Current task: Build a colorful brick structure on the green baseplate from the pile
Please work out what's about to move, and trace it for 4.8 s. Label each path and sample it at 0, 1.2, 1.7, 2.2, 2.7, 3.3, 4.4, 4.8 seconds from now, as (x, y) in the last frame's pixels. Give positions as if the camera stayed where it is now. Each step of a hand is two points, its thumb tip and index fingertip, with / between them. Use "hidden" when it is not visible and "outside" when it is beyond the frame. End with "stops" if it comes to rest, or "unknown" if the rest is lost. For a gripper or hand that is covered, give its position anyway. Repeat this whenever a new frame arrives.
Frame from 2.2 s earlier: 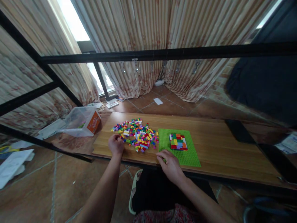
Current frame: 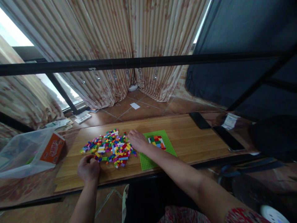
right hand: (128, 142)/(128, 140) (159, 136)/(158, 138) (157, 138)/(156, 139) (157, 138)/(157, 139) (168, 148)/(163, 135) (164, 153)/(161, 131) (143, 155)/(138, 148) (130, 153)/(129, 153)

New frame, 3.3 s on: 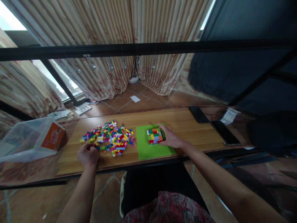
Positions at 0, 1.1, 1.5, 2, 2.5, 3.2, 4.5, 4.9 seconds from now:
small red brick: hidden hidden hidden hidden hidden (146, 144) (160, 131) (162, 131)
right hand: (160, 144)/(158, 124) (138, 146)/(134, 139) (127, 143)/(125, 143) (121, 138)/(123, 135) (119, 138)/(120, 135) (147, 147)/(143, 142) (161, 131)/(159, 130) (163, 131)/(160, 130)

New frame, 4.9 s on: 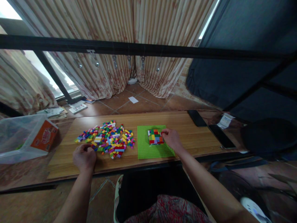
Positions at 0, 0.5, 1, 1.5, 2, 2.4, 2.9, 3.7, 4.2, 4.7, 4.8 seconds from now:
right hand: (163, 133)/(161, 132) (162, 133)/(160, 134) (159, 133)/(159, 131) (159, 129)/(158, 131) (157, 131)/(157, 132) (157, 131)/(157, 133) (156, 150)/(150, 128) (139, 148)/(135, 145) (132, 147)/(131, 145) (131, 145)/(130, 145) (131, 144)/(130, 144)

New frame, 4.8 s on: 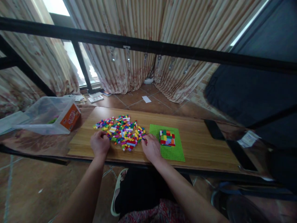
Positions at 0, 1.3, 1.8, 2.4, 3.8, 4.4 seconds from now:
small blue-violet brick: (143, 138) (175, 137) (175, 136) (174, 136) hidden hidden
right hand: (143, 140)/(142, 140) (175, 136)/(174, 139) (175, 135)/(175, 139) (172, 136)/(175, 139) (151, 163)/(150, 168) (140, 152)/(137, 153)

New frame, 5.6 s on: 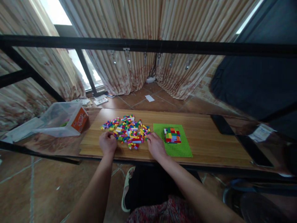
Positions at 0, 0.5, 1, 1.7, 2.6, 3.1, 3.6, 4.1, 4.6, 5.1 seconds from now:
small yellow brick: hidden hidden hidden (156, 136) (164, 161) (176, 177) (195, 159) (186, 136) (182, 139) (184, 136)
small purple brick: hidden hidden hidden hidden hidden (170, 172) (156, 155) hidden hidden hidden
left hand: (111, 136)/(114, 135) (111, 137)/(114, 135) (111, 136)/(113, 134) (110, 133)/(109, 132) (158, 157)/(160, 163) (170, 162)/(167, 170) (160, 151)/(157, 152) (140, 129)/(141, 127) (140, 132)/(142, 130) (159, 137)/(160, 130)
right hand: (149, 140)/(145, 139) (144, 136)/(141, 132) (142, 133)/(140, 132) (154, 142)/(154, 137) (162, 163)/(160, 161) (173, 173)/(170, 168) (195, 158)/(190, 153) (186, 137)/(184, 137) (181, 139)/(179, 139) (184, 134)/(182, 136)

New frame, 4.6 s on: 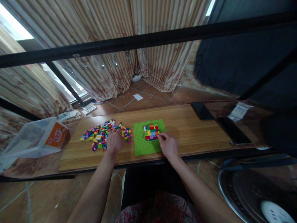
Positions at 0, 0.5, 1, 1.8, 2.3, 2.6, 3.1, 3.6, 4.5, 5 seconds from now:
left hand: (120, 136)/(122, 133) (136, 138)/(137, 131) (148, 142)/(147, 134) (136, 155)/(137, 147) (117, 166)/(117, 158) (107, 167)/(108, 159) (99, 162)/(98, 155) (101, 156)/(102, 149) (112, 127)/(114, 128) (123, 132)/(125, 134)
right hand: (159, 135)/(158, 136) (162, 130)/(161, 132) (159, 132)/(160, 134) (158, 133)/(160, 133) (159, 132)/(161, 133) (146, 150)/(145, 148) (137, 158)/(135, 158) (137, 153)/(136, 152) (137, 152)/(135, 152) (137, 151)/(136, 152)

